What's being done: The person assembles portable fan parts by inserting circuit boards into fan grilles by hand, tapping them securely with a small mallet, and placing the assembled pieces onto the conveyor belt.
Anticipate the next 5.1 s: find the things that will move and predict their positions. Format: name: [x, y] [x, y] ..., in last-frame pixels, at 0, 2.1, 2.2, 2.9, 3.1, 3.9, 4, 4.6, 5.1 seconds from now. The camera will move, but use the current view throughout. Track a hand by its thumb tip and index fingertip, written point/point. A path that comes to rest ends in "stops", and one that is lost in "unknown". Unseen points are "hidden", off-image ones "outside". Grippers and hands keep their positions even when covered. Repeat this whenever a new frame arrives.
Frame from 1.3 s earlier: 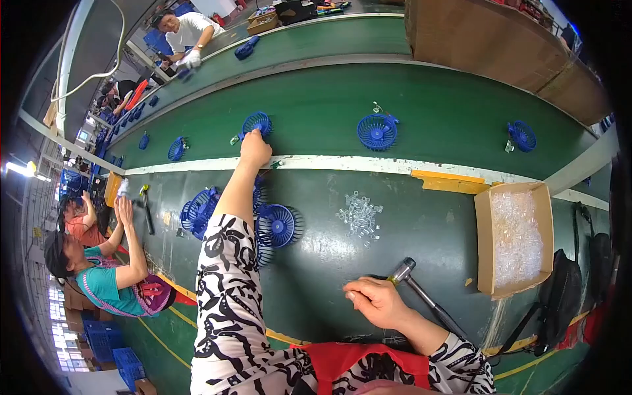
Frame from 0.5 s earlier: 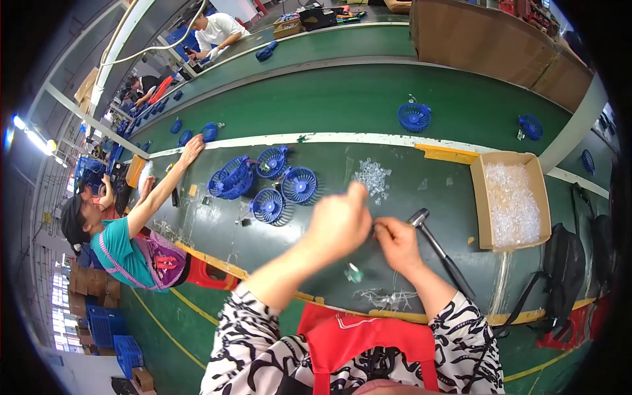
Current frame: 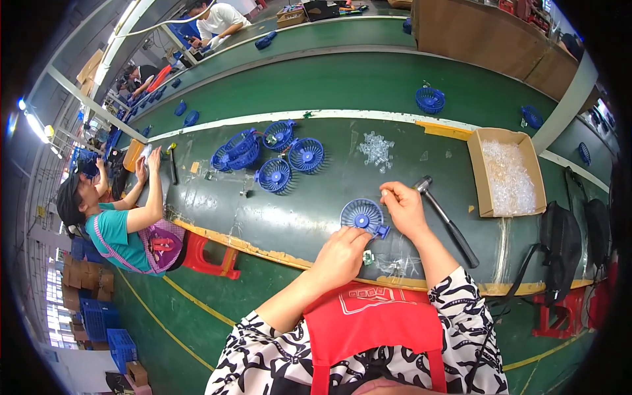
small mallet with yellow tip: [445, 218] [445, 218] [445, 218] [445, 218] [445, 218] [420, 212] [406, 218] [392, 239] [442, 221]
blue fan grille with circuit board: [361, 218] [373, 224] [369, 223] [369, 254] [378, 258] [357, 234] [356, 234] [359, 237] [358, 239]
left hand: [357, 248]/[368, 237] [367, 228]/[368, 216] [368, 228]/[370, 217] [376, 227]/[380, 232] [391, 228]/[392, 237] [372, 248]/[347, 205] [371, 248]/[343, 203] [372, 250]/[339, 203] [370, 256]/[346, 209]
right hand: [384, 192]/[380, 188] [379, 235]/[376, 230] [380, 234]/[378, 228] [390, 237]/[390, 234] [400, 239]/[400, 235] [420, 223]/[428, 217] [404, 229]/[410, 218] [396, 246]/[393, 225] [401, 218]/[403, 209]

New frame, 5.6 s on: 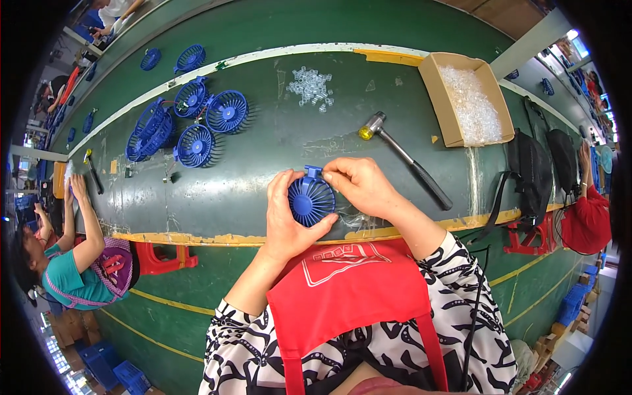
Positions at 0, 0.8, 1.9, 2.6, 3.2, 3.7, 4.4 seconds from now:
blue fan grille with circuit board: [311, 199] [321, 198] [329, 212] [315, 207] [258, 101] [401, 36] [401, 36]
blue fan grille with circuit board: [150, 59] [150, 59] [150, 59] [150, 59] [150, 59] [150, 59] [271, 18]
left hand: [330, 216]/[290, 170] [301, 112]/[295, 110] [313, 184]/[316, 174] [308, 175]/[315, 176] [280, 54]/[274, 56] [281, 32]/[272, 12] [245, 39]/[246, 30]
right hand: [327, 175]/[327, 174] [340, 163]/[338, 166] [336, 176]/[331, 182] [315, 169]/[317, 172] [305, 168]/[306, 164] [305, 175]/[303, 169] [283, 164]/[285, 164]

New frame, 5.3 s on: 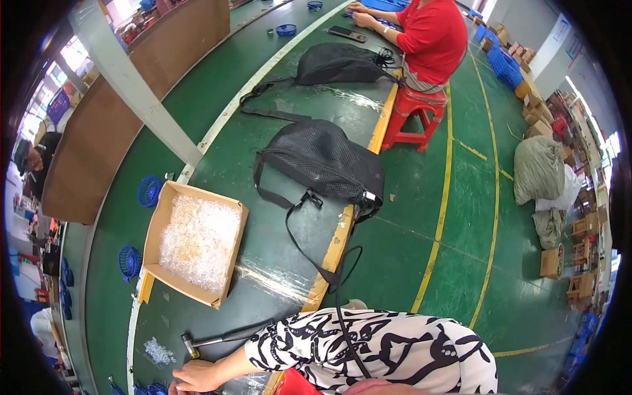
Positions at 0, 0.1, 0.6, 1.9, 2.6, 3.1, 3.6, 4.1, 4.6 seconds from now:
blue fan grille with circuit board: [152, 366] [162, 373] outside outside outside outside outside outside outside
left hand: [184, 387]/[181, 382] outside/[182, 393] [224, 393]/[208, 393] outside [235, 389]/[220, 394] [228, 393]/[213, 392] [232, 394]/[224, 392] [232, 394]/[237, 390] [228, 376]/[236, 376]
right hand: [179, 388]/[183, 379] [180, 386]/[182, 376] [183, 381]/[186, 375] outside/[237, 394] [241, 388]/[241, 386] [236, 390]/[234, 389] [238, 389]/[240, 390] [238, 389]/[237, 388] [234, 377]/[234, 375]

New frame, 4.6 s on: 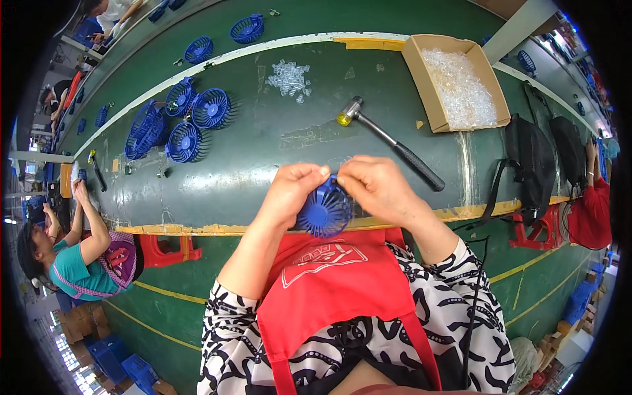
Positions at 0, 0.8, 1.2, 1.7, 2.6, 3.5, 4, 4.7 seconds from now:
small mallet with yellow tip: [392, 142] [360, 164] [359, 175] [390, 139] stops
blue fan grille with circuit board: [324, 209] [314, 173] [313, 175] [305, 176] [325, 150] [317, 161] [313, 163] [321, 160]
blue fan grille with circuit board: [247, 29] [247, 29] [247, 29] [247, 29] [247, 29] [217, 76] [207, 87] [207, 87]
left hand: [326, 170]/[330, 179] [334, 190]/[295, 141] [335, 190]/[297, 145] [328, 192]/[284, 147] [336, 46]/[337, 27] [223, 94]/[219, 87] [272, 111]/[270, 105] [289, 129]/[289, 122]
right hand: [345, 177]/[346, 176] [365, 173]/[359, 155] [361, 182]/[352, 156] [331, 156]/[330, 148] [311, 151]/[313, 151] [314, 146]/[315, 143] [321, 145]/[322, 145] [319, 144]/[314, 145]

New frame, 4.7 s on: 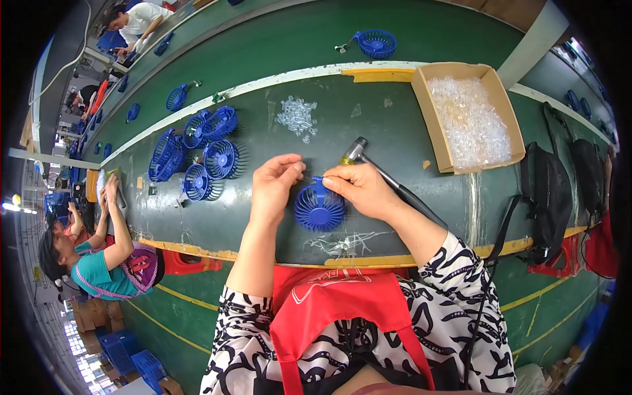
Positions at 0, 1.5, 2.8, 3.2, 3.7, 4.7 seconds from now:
blue fan grille with circuit board: [320, 206] [285, 142] [383, 46] stops
blue fan grille with circuit board: [177, 97] [177, 97] [252, 154] [254, 223] [270, 214] [244, 218]
left hand: [299, 165]/[299, 157] [293, 125]/[288, 133] [275, 180]/[266, 173] [306, 225]/[297, 207] [325, 213]/[312, 194] [292, 220]/[281, 205]
right hand: [325, 184]/[322, 183] [337, 171]/[333, 174] [341, 172]/[336, 171] [354, 157]/[348, 157] [336, 205]/[335, 202] [302, 224]/[303, 225]

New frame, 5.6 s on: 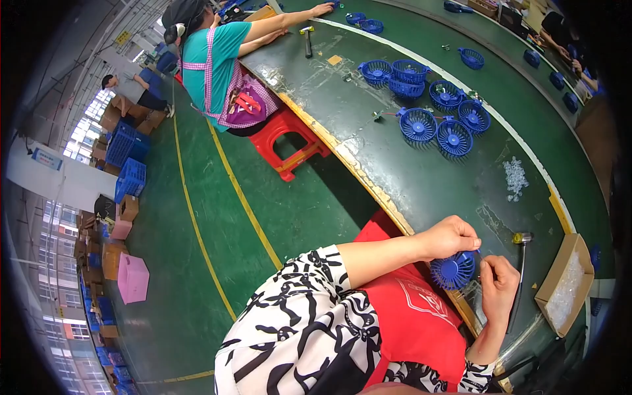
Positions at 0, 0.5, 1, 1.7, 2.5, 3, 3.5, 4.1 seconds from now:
small mallet with yellow tip: [519, 280] [519, 280] [519, 266] [521, 263] [515, 278] stops
blue fan grille with circuit board: [453, 268] [472, 257] [478, 243] [471, 243] [462, 242] [469, 255] [468, 254] [471, 271]
left hand: [477, 245]/[473, 251] [494, 245]/[486, 245] [467, 270]/[485, 224] unknown
right hand: [485, 263]/[485, 263] [513, 259]/[518, 253] [513, 267]/[519, 262] [506, 268]/[518, 255] [485, 242]/[480, 238] [488, 250]/[485, 248] [487, 248]/[483, 247] [491, 252]/[484, 249]

